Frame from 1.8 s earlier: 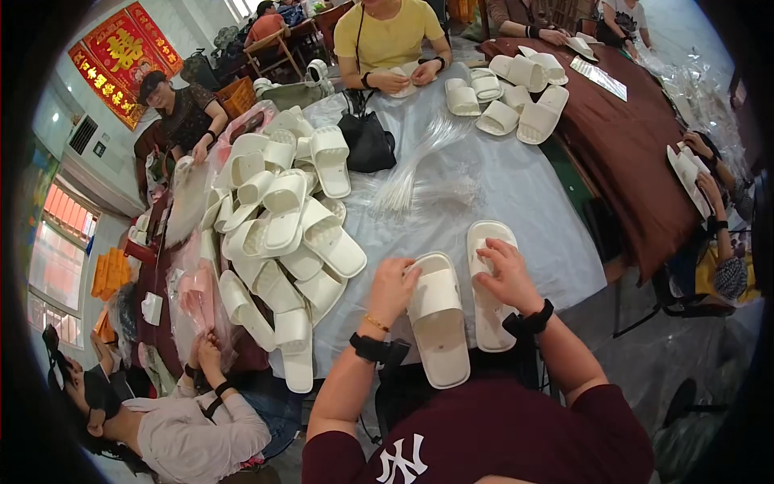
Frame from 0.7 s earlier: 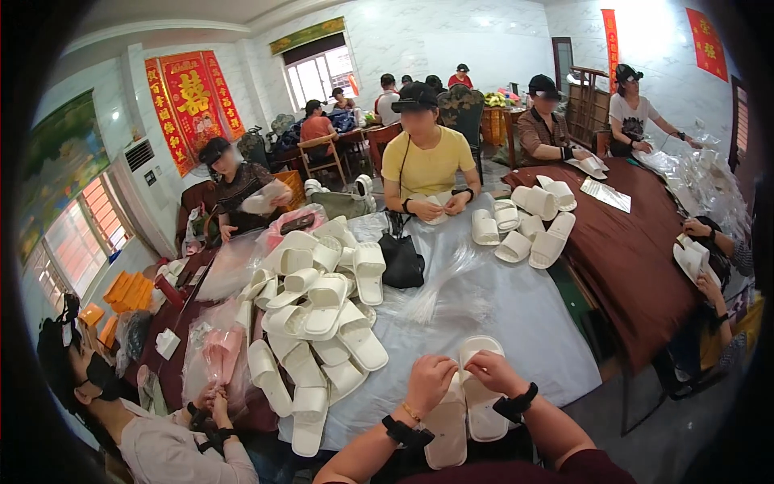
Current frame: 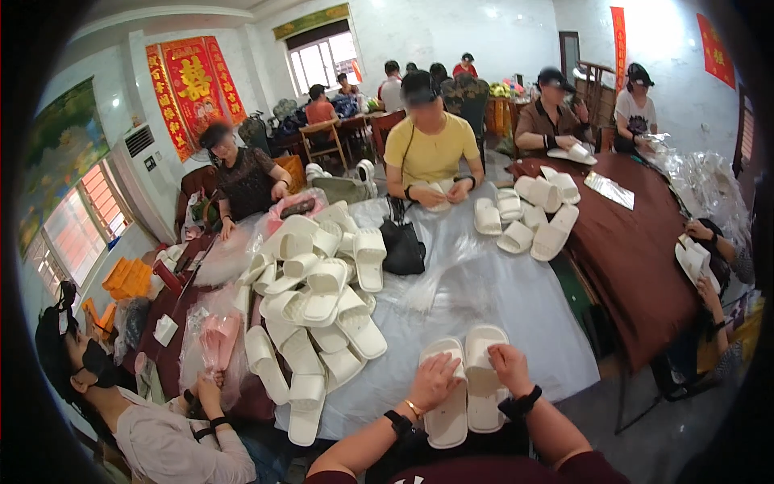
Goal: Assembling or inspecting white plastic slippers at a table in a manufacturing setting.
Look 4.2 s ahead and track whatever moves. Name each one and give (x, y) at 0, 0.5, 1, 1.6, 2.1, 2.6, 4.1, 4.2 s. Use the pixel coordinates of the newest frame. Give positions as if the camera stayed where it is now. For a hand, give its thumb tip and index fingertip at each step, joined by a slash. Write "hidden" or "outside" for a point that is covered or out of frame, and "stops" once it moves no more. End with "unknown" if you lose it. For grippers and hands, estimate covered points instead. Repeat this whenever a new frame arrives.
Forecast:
left hand: (460, 379)/(458, 359) (421, 387)/(416, 371) (414, 391)/(412, 381) (413, 359)/(411, 362) (417, 348)/(412, 353) (409, 328)/(411, 335) (460, 332)/(464, 333) (461, 332)/(464, 333)
right hand: (495, 351)/(492, 349) (496, 413)/(506, 420) (497, 434)/(506, 441) (462, 396)/(468, 402) (455, 398)/(463, 402) (444, 425)/(452, 424) (474, 339)/(474, 324) (469, 339)/(468, 326)

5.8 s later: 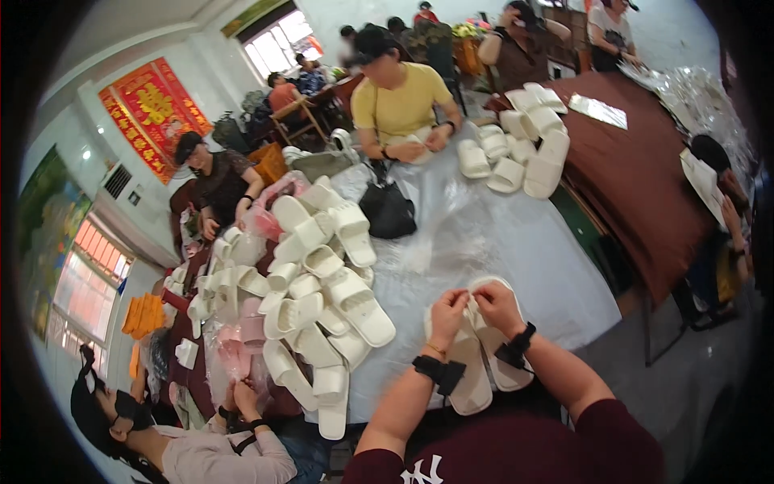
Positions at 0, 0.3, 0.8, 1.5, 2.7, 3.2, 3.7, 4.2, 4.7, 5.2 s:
white plastic slipper: (464, 363) (464, 363) (464, 363) (464, 363) (450, 352) (382, 331) hidden hidden hidden hidden
white plastic slipper: (499, 339) (499, 339) (499, 339) (499, 339) (496, 335) (433, 330) hidden hidden hidden hidden
left hand: (465, 295)/(466, 292) (471, 298)/(470, 296) (475, 299)/(474, 295) (474, 295)/(471, 293) (487, 343)/(470, 352) (410, 317)/(401, 328) (349, 303)/(345, 298) (429, 338)/(426, 333) stops
right hand: (479, 296)/(478, 294) (481, 296)/(482, 296) (482, 298)/(483, 297) (481, 297)/(482, 294) (513, 294)/(511, 291) (517, 297)/(513, 300) (506, 298)/(504, 299) (509, 300)/(505, 301) (582, 277)/(578, 275) (570, 274)/(567, 269)

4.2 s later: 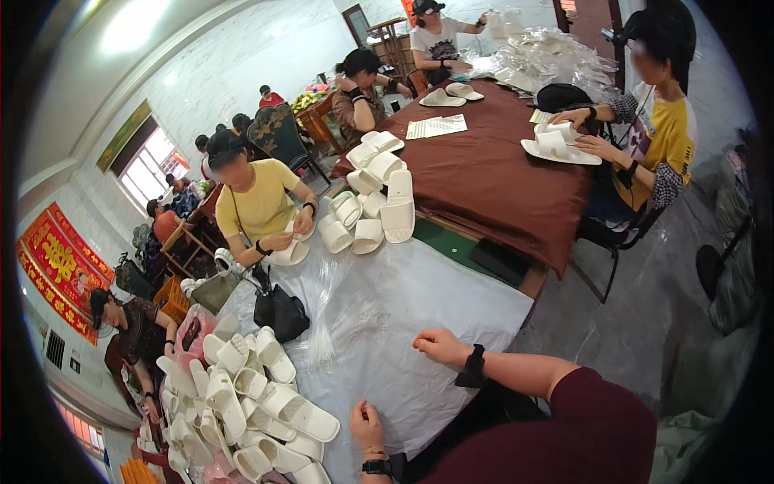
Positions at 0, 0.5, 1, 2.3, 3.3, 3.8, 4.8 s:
white plastic slipper: (560, 150) (560, 150) (560, 150) (446, 313) (410, 410) (411, 411) (405, 415)
white plastic slipper: (565, 133) (565, 133) (565, 133) (443, 281) (413, 375) (422, 375) (437, 376)
left hand: (370, 407)/(366, 403) (368, 407)/(365, 404) (369, 408)/(368, 405) (373, 405)/(371, 401) (413, 416)/(383, 400) (414, 419)/(382, 391) (357, 376)/(358, 376)
right hand: (418, 343)/(417, 345) (476, 288)/(472, 288) (461, 293)/(457, 290) (458, 282)/(458, 276) (444, 347)/(421, 338) (452, 349)/(430, 338) (459, 354)/(440, 340)

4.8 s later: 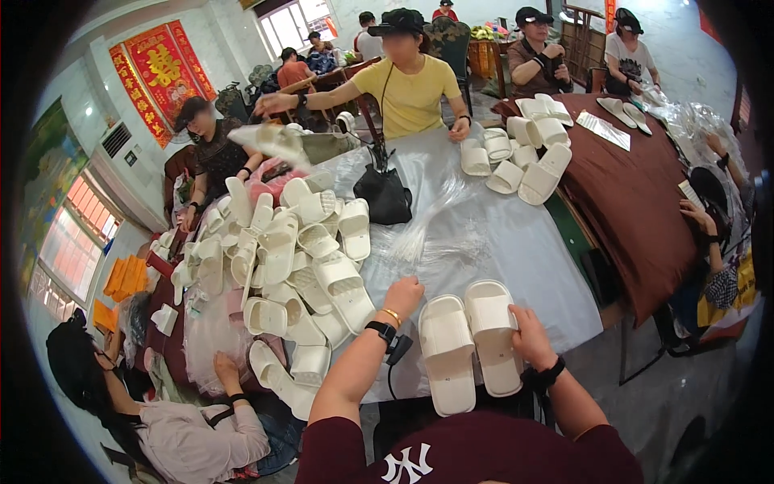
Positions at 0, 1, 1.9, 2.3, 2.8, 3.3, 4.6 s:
left hand: (417, 292)/(417, 292) (459, 330)/(460, 323) (421, 280)/(409, 265) (416, 289)/(414, 276) (458, 354)/(461, 350) (450, 356)/(450, 355) (435, 318)/(425, 324)
right hand: (519, 330)/(514, 307) (458, 330)/(449, 311) (572, 317)/(566, 323) (611, 303)/(605, 305) (465, 362)/(466, 363) (474, 366)/(473, 367) (443, 352)/(438, 356)

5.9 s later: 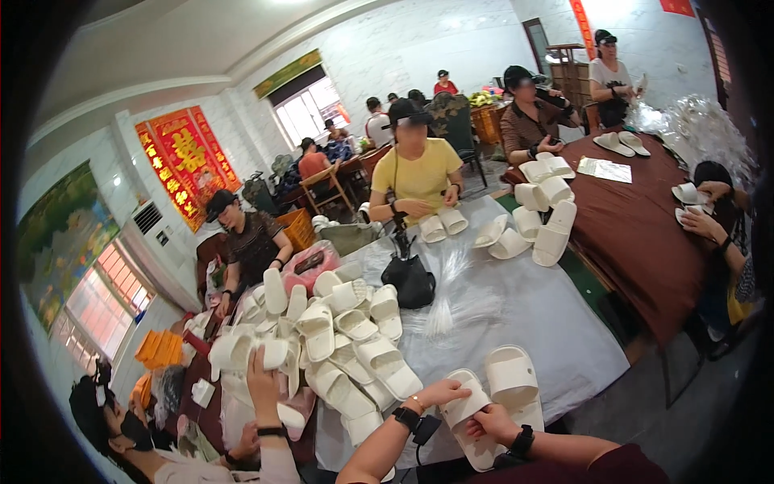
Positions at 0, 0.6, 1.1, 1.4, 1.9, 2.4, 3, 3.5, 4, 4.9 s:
left hand: (472, 390)/(459, 398) (470, 395)/(458, 400) (468, 395)/(458, 401) (468, 395)/(459, 400) (462, 394)/(460, 394) (452, 388)/(455, 382) (468, 359)/(468, 355) (497, 355)/(495, 358) (521, 354)/(522, 354) (499, 353)/(502, 354)
right hand: (472, 414)/(467, 419) (466, 416)/(464, 417) (466, 418)/(461, 410) (466, 418)/(461, 406) (474, 421)/(466, 419) (528, 423)/(524, 422) (505, 440)/(496, 437) (512, 409)/(508, 404) (520, 406)/(513, 401) (504, 356)/(500, 352)

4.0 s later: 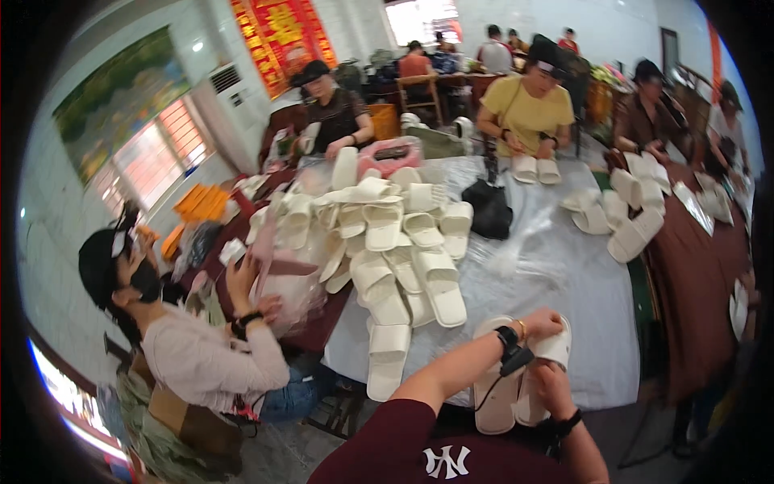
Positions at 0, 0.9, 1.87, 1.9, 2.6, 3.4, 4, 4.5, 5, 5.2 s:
thin clear plastic tie: hidden (548, 318) (532, 316) (533, 316) (551, 318) (538, 322) stops
left hand: (561, 329)/(560, 329) (545, 318)/(545, 320) (523, 315)/(528, 313) (527, 317)/(532, 315) (544, 315)/(544, 315) (534, 321)/(535, 319) stops
right hand: (538, 380)/(535, 372) (547, 323)/(545, 317) (541, 326)/(537, 322) (542, 325)/(538, 322) (553, 325)/(549, 325) (542, 326)/(541, 325) stops

